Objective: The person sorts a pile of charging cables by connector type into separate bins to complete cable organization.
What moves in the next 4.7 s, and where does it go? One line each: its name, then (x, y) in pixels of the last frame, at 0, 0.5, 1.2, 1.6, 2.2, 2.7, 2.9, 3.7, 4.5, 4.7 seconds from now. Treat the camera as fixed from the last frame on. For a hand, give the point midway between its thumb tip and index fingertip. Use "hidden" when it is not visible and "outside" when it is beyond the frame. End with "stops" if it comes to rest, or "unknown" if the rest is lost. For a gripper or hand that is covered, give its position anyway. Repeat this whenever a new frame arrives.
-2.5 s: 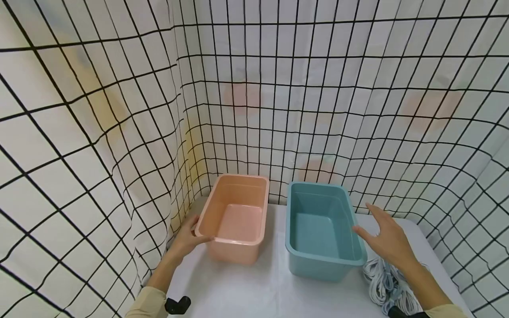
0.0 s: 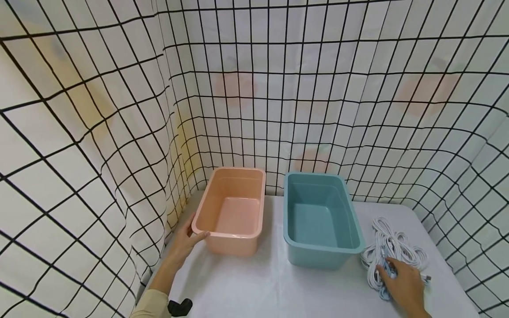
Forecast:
light blue bundled cable: (390, 268) (390, 267) (388, 259) (387, 256) (388, 249) (386, 242) (387, 239) (385, 225) (366, 202) (355, 194)
right hand: (386, 262) (388, 264) (390, 259) (392, 258) (393, 251) (392, 243) (393, 240) (392, 228) (371, 203) (361, 195)

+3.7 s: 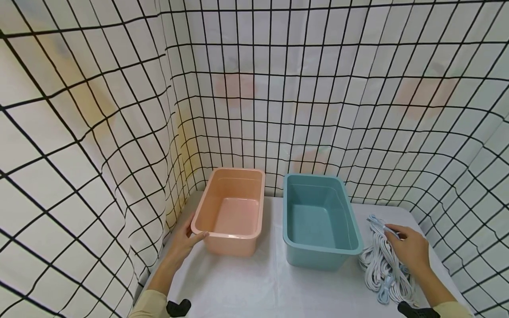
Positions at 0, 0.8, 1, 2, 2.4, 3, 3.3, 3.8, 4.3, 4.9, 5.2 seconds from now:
light blue bundled cable: (383, 227) (365, 204) (354, 195) (318, 174) (290, 168) (271, 167) (266, 168) (256, 171) (243, 200) stops
right hand: (390, 229) (370, 205) (360, 196) (321, 174) (295, 168) (276, 167) (271, 168) (260, 169) (259, 169) (264, 174) (267, 176)

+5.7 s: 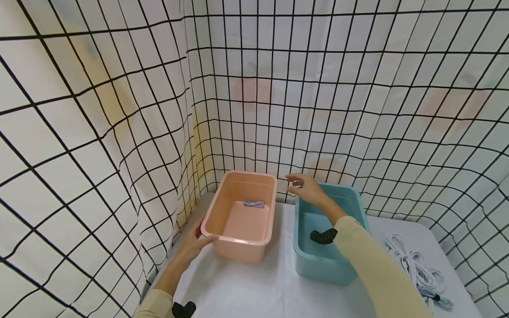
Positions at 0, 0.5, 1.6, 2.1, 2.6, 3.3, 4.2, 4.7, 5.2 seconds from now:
right hand: (289, 182) (300, 186) (327, 195) (341, 201) (361, 210) (387, 230) (414, 276) (407, 296) (404, 302)

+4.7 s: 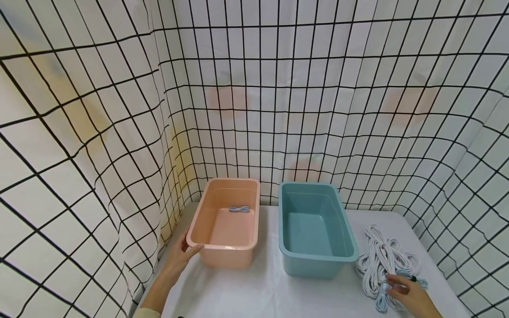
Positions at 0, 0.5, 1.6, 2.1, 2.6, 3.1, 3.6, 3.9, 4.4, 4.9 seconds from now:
light blue bundled cable: (382, 298) (381, 298) (383, 288) (392, 269) (395, 253) (386, 235) (373, 223) (361, 215) (346, 207) (334, 203)
right hand: (386, 281) (384, 287) (386, 286) (396, 266) (399, 251) (390, 234) (378, 222) (367, 214) (353, 206) (340, 202)

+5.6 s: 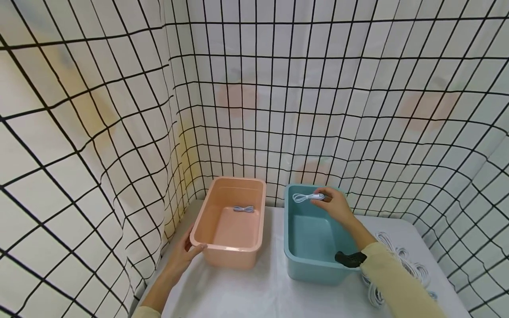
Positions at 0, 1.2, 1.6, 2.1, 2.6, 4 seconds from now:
light blue bundled cable: (309, 197) (255, 185) (250, 179) (232, 211) stops
right hand: (315, 197) (260, 184) (255, 179) (250, 175) (253, 181) (274, 188)

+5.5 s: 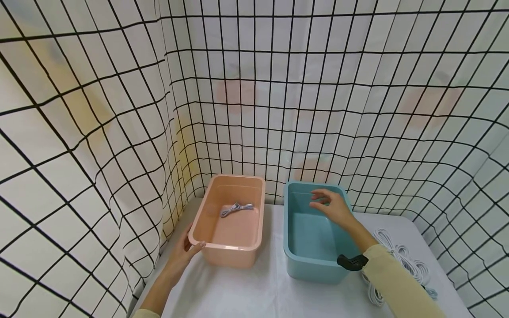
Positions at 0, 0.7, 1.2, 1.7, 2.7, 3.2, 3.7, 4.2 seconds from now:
blue cable with black tie: (429, 292) (429, 292) (429, 292) (429, 292) (429, 292) (429, 292) (429, 292) (419, 287)
right hand: (313, 198) (329, 202) (343, 205) (362, 213) (394, 233) (410, 250) unknown

